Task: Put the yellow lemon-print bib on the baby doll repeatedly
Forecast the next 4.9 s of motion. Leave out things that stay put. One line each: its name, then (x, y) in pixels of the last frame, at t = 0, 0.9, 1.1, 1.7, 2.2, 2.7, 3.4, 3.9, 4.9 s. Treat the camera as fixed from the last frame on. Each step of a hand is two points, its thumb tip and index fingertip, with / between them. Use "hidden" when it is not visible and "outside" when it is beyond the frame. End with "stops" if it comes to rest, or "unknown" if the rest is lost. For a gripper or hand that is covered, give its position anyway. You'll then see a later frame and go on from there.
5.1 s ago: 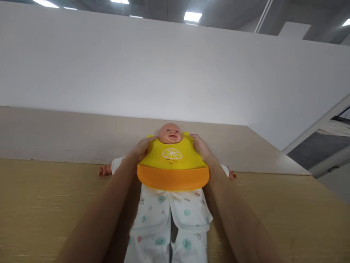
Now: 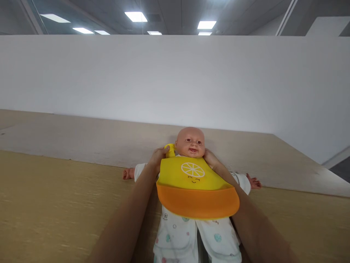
left hand: (172, 147)/(174, 150) (170, 147)/(174, 146) (171, 145)/(173, 146) (170, 146)/(173, 152) (173, 153)/(170, 156) (173, 157)/(163, 161) (170, 151)/(168, 151) (171, 148)/(169, 151) (177, 150)/(177, 149)

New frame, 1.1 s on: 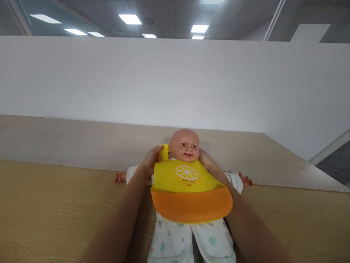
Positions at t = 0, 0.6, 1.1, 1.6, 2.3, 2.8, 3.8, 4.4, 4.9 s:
yellow lemon-print bib: (189, 183) (190, 183) (189, 183) (189, 183) (190, 183) (189, 184) (185, 184) (182, 184) (181, 182)
left hand: (166, 147)/(169, 148) (165, 148)/(168, 154) (168, 155)/(166, 158) (169, 159)/(159, 163) (165, 153)/(163, 153) (166, 150)/(164, 153) (172, 152)/(172, 151) (172, 148)/(170, 143) (172, 148)/(170, 147)
right hand: (189, 151)/(185, 149) (190, 152)/(186, 148) (191, 154)/(186, 147) (191, 152)/(187, 147) (190, 148)/(185, 147) (191, 151)/(188, 148) (192, 150)/(186, 148) (196, 146)/(192, 144) (194, 149)/(191, 148)

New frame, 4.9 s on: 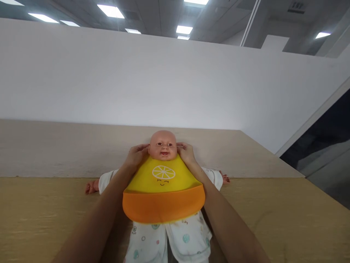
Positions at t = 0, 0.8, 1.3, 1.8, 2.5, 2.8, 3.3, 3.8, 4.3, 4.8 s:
left hand: (153, 148)/(152, 147) (152, 154)/(153, 152) (144, 160)/(145, 156) (121, 176)/(125, 164) (114, 208)/(120, 193) (117, 261)/(126, 226) (121, 254)/(132, 231) (117, 256)/(128, 229) (125, 256)/(131, 227) unknown
right hand: (177, 148)/(174, 147) (176, 152)/(173, 153) (184, 158)/(181, 158) (205, 175)/(197, 167) (208, 198)/(202, 184) outside/(197, 227) (207, 246)/(195, 216) (200, 248)/(196, 224) (210, 249)/(201, 221) (203, 247)/(199, 222)

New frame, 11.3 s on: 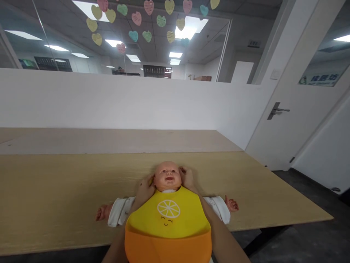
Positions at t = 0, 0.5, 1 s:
right hand: (178, 168)/(177, 173) (183, 172)/(178, 169) (165, 196)/(160, 185)

